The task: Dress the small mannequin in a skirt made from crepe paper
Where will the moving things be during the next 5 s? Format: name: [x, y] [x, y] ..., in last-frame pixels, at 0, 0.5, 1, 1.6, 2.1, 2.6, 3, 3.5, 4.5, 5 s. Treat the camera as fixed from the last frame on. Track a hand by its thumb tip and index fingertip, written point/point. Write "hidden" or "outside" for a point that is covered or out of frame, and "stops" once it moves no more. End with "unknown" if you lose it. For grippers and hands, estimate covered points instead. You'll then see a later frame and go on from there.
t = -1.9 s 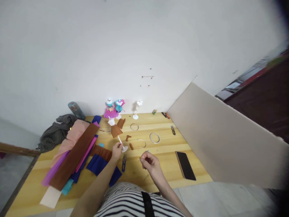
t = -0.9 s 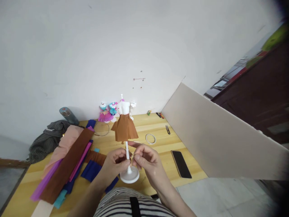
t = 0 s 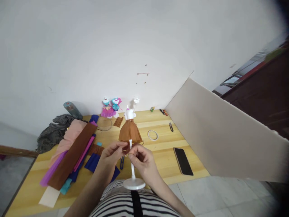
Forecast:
small white mannequin with brown crepe paper skirt: [131, 136] [128, 137] [128, 140] [126, 139] [129, 136] stops
thin gold wire piece: [126, 151] hidden hidden hidden [135, 156] [138, 155] [139, 155] [138, 156] [135, 142] [134, 145]
left hand: [124, 147]/[126, 145] [125, 148]/[128, 143] [126, 148]/[126, 147] [133, 153]/[128, 151] [135, 151]/[127, 148] [135, 151]/[126, 149] [136, 152]/[127, 147] [139, 154]/[130, 150] [137, 151]/[134, 146] [140, 151]/[132, 152]
right hand: [128, 154]/[131, 159] [125, 154]/[127, 159] [124, 164]/[127, 169] [145, 170]/[147, 176] [135, 156]/[139, 164] [140, 154]/[143, 164] [142, 153]/[144, 162] [140, 157]/[143, 162] [139, 142]/[139, 148] [138, 141]/[139, 150]

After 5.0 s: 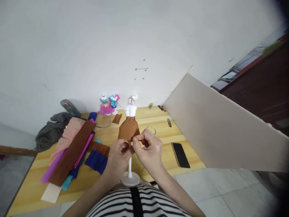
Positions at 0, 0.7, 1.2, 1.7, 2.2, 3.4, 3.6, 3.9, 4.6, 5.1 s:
thin gold wire piece: [132, 141] [138, 135] [139, 148] [136, 143] [135, 138] [138, 132] [136, 146] [136, 141] [142, 130] [141, 131]
left hand: [138, 147]/[131, 148] [138, 148]/[132, 144] [136, 147]/[131, 144] [134, 148]/[129, 147] [135, 150]/[129, 148] [134, 150]/[129, 145] [134, 148]/[127, 143] [133, 148]/[125, 145] [134, 149]/[127, 146] [137, 150]/[131, 127]
right hand: [137, 138]/[137, 146] [141, 136]/[142, 144] [141, 146]/[143, 152] [139, 141]/[142, 147] [137, 137]/[141, 142] [141, 133]/[144, 136] [138, 144]/[140, 149] [137, 141]/[141, 145] [144, 130]/[146, 132] [144, 131]/[146, 135]

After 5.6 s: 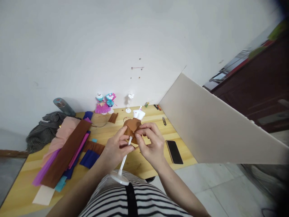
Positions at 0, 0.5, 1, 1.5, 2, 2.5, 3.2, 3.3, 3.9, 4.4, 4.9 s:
small white mannequin with brown crepe paper skirt: [132, 130] [132, 130] [133, 130] [134, 130] [135, 132] [136, 133] stops
thin gold wire piece: [134, 133] [135, 138] [134, 132] [136, 132] [138, 130] [139, 129] [141, 128] [141, 128] [142, 128] hidden hidden
left hand: [133, 147]/[127, 125] [135, 146]/[129, 126] [135, 147]/[129, 126] [136, 148]/[128, 125] [138, 150]/[131, 126] [138, 150]/[133, 127] [138, 151]/[131, 127] [138, 151]/[131, 127] [138, 151]/[131, 129] [138, 150]/[130, 130] [138, 150]/[133, 136]
right hand: [139, 133]/[137, 136] [138, 136]/[138, 138] [139, 134]/[136, 134] [140, 132]/[137, 132] [142, 131]/[139, 133] [143, 130]/[142, 133] [144, 129]/[144, 133] [144, 129]/[144, 133] [144, 127]/[147, 133] [144, 130]/[144, 127] [146, 130]/[143, 129]

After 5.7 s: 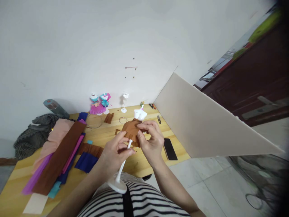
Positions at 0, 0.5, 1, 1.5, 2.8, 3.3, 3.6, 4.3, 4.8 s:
small white mannequin with brown crepe paper skirt: [131, 133] [131, 133] [131, 133] [131, 132] [129, 129] [129, 128] [127, 129] [125, 127] [123, 128]
left hand: [133, 150]/[128, 134] [133, 149]/[128, 136] [133, 149]/[128, 143] [133, 148]/[127, 144] [131, 146]/[132, 137] [132, 146]/[132, 139] [130, 143]/[128, 137] [128, 144]/[122, 137] [115, 130]/[110, 133]
right hand: [140, 129]/[137, 128] [140, 130]/[138, 133] [140, 129]/[137, 131] [140, 129]/[137, 129] [137, 130]/[132, 129] [135, 138]/[131, 138] [133, 150]/[131, 154] [119, 151]/[124, 155] [118, 148]/[121, 152]

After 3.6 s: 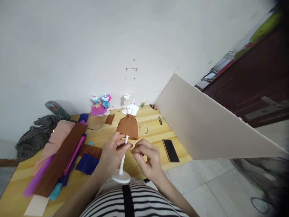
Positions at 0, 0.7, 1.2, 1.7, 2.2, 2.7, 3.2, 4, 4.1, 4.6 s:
small white mannequin with brown crepe paper skirt: [128, 130] [126, 129] [124, 129] [126, 130] [123, 130] [122, 130] [120, 131] [118, 132] stops
left hand: [131, 145]/[128, 139] [129, 145]/[123, 138] [116, 132]/[111, 134] [120, 133]/[116, 136] [116, 136]/[116, 138] [116, 135]/[113, 137] [117, 132]/[113, 137] [122, 135]/[116, 140] [122, 134]/[116, 140] [119, 134]/[114, 141]
right hand: [134, 152]/[132, 156] [120, 153]/[125, 157] [118, 150]/[122, 154] [118, 148]/[120, 153] [116, 148]/[118, 151] [116, 147]/[117, 152] [117, 149]/[113, 148] [117, 151]/[114, 152] [117, 151]/[114, 152] [117, 150]/[116, 153]

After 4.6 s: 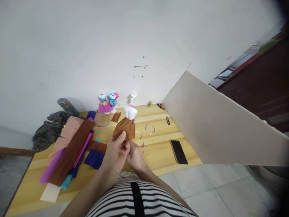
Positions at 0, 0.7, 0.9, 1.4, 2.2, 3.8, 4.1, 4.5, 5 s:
small white mannequin with brown crepe paper skirt: [125, 131] [125, 131] [126, 131] [126, 130] [129, 126] [122, 116] [130, 110] [139, 100] [138, 99]
blue thread snips: hidden hidden hidden hidden hidden hidden [137, 141] [160, 126] [158, 114]
left hand: [129, 132]/[123, 138] [128, 133]/[124, 139] [128, 133]/[123, 138] [129, 137]/[124, 141] [122, 141]/[122, 140] [126, 135]/[130, 134] [133, 129]/[134, 129] [139, 120]/[140, 122] [138, 118]/[139, 119]

